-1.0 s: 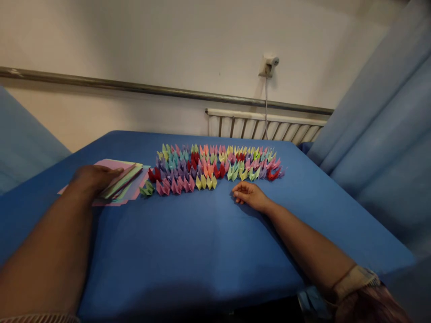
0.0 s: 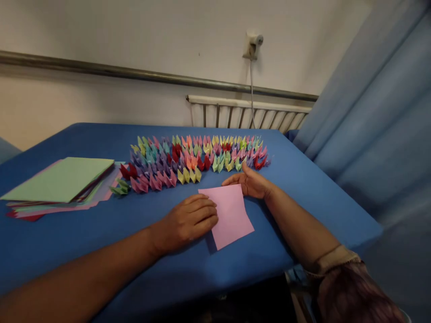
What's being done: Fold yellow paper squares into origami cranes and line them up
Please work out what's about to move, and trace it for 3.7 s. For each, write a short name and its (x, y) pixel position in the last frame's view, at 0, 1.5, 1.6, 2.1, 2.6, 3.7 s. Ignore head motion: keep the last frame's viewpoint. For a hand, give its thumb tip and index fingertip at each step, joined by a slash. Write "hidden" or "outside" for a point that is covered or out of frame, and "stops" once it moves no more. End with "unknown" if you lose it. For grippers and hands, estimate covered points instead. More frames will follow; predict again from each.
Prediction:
pink paper square: (228, 214) (224, 200) (226, 201) (219, 187) (222, 196) (226, 196)
left hand: (209, 224)/(221, 226) (203, 205)/(210, 201) (202, 204)/(209, 200) (211, 196)/(209, 186) (211, 199)/(210, 195) (211, 209)/(212, 209)
right hand: (240, 162)/(226, 186) (236, 190)/(235, 188) (236, 191)/(233, 189) (234, 181)/(231, 176) (236, 179)/(231, 180) (237, 192)/(238, 193)

